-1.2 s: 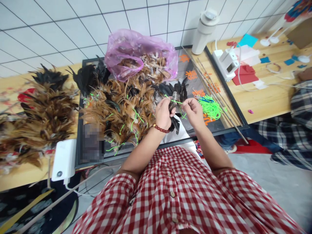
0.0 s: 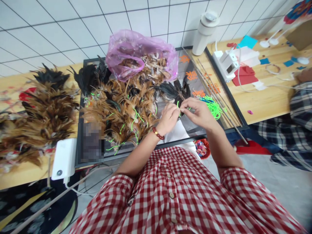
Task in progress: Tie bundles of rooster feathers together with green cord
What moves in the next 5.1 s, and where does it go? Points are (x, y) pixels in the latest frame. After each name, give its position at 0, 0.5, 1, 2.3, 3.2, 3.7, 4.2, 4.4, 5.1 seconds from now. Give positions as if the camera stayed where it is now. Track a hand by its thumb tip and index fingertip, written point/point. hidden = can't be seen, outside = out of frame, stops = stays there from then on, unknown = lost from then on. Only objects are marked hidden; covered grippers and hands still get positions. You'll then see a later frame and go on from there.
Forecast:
black feather bundle: (179, 108) (179, 103) (179, 102) (173, 115) (177, 102) (180, 100) (197, 47) (188, 46) (180, 63)
green cord: (178, 105) (179, 109) (177, 109) (179, 116) (181, 111) (181, 118) (198, 65) (191, 65) hidden
left hand: (178, 109)/(177, 117) (183, 112)/(182, 115) (178, 108)/(180, 107) (176, 114)/(177, 118) (177, 114)/(179, 117) (176, 120)/(178, 121) (176, 118)/(181, 115) (176, 118)/(182, 116) (172, 109)/(176, 107)
right hand: (180, 111)/(181, 113) (182, 112)/(180, 111) (179, 108)/(175, 108) (188, 115)/(190, 117) (179, 113)/(179, 114) (174, 113)/(180, 115) (196, 58)/(197, 64) (191, 55)/(194, 62) (192, 93)/(194, 94)

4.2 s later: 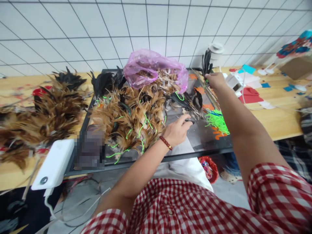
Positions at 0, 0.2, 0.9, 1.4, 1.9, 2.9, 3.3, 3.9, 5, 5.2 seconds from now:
black feather bundle: (207, 66) (198, 65) (194, 75) stops
green cord: (207, 81) (200, 81) hidden hidden hidden hidden hidden hidden hidden hidden
black feather bundle: hidden hidden hidden hidden (174, 103) (172, 97) (171, 97) (175, 100) (167, 87) (167, 87)
left hand: (186, 128)/(191, 125) (186, 128)/(192, 126) (183, 118)/(186, 117) (185, 115)/(187, 115) (181, 111)/(183, 113) (179, 109)/(177, 111) (179, 109)/(177, 112) (185, 111)/(181, 115) (177, 106)/(177, 107) (177, 107)/(177, 108)
right hand: (205, 75)/(206, 81) (200, 72)/(203, 79) (202, 104)/(203, 106) (192, 112)/(199, 112) (186, 104)/(188, 105) (193, 111)/(192, 111) (187, 108)/(194, 106) (179, 112)/(187, 111) (190, 113)/(194, 112) (190, 112)/(194, 112)

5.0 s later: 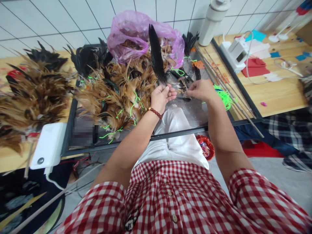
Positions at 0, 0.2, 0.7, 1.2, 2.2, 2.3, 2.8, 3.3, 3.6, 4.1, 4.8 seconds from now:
black feather bundle: (157, 58) (157, 58) (164, 56) (161, 52) (161, 56) (164, 58) (166, 67) (156, 62) (159, 57) (152, 59) (177, 61)
left hand: (171, 82)/(170, 84) (170, 84)/(171, 85) (174, 83)/(173, 86) (171, 80)/(171, 85) (170, 81)/(170, 86) (172, 82)/(172, 87) (180, 88)/(176, 93) (174, 83)/(173, 87) (170, 81)/(170, 83) (170, 82)/(170, 84) (176, 91)/(175, 93)
right hand: (186, 91)/(190, 90) (185, 89)/(190, 89) (173, 88)/(179, 90) (182, 88)/(187, 89) (182, 85)/(187, 87) (179, 82)/(185, 85) (170, 85)/(177, 86) (173, 91)/(177, 75) (189, 82)/(189, 82) (185, 84)/(185, 80) (174, 90)/(177, 90)

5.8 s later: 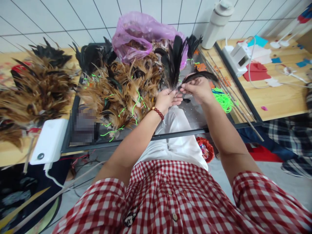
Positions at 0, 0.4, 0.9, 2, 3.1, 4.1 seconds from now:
black feather bundle: (174, 64) (178, 64) (168, 60) (180, 59) (193, 59) (87, 39)
left hand: (178, 89)/(178, 92) (179, 90)/(178, 94) (175, 84)/(174, 90) (175, 89)/(174, 93) (182, 95)/(183, 98) (128, 69)/(138, 79)
right hand: (178, 85)/(186, 82) (186, 77)/(188, 76) (185, 79)/(191, 82) (180, 90)/(179, 93) (177, 90)/(182, 94) (184, 82)/(183, 81)

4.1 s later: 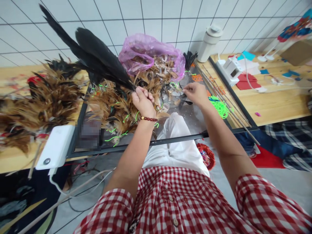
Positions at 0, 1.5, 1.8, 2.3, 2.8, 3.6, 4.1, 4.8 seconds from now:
black feather bundle: (101, 57) (182, 67) (177, 67) (178, 69) (114, 58) (116, 60) (116, 59) (117, 62)
left hand: (133, 81)/(142, 88) (174, 98)/(174, 103) (176, 95)/(174, 102) (172, 94)/(171, 101) (142, 82)/(148, 94) stops
right hand: (183, 91)/(182, 90) (182, 96)/(178, 97) (188, 84)/(188, 84) (168, 94)/(172, 98) (179, 90)/(176, 89) (184, 75)/(186, 75) (174, 86)/(168, 84) unknown

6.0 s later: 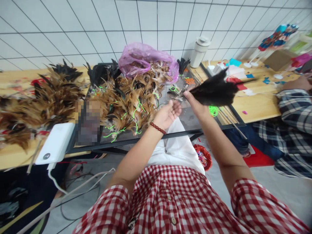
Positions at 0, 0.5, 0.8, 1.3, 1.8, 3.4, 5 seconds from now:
black feather bundle: (214, 91) (193, 123) (179, 122) (181, 125) (179, 113) (170, 108) hidden
green cord: hidden hidden hidden hidden hidden (173, 90) (178, 96)
left hand: (176, 99)/(178, 103) (179, 96)/(181, 100) (191, 97)/(188, 104) (194, 100)/(191, 107) (179, 90)/(179, 94) (169, 83)/(169, 90) unknown
right hand: (182, 92)/(180, 97) (184, 116)/(179, 111) (201, 100)/(198, 83) (192, 98)/(185, 99) (203, 99)/(200, 98) (173, 81)/(172, 81) (182, 97)/(181, 99)

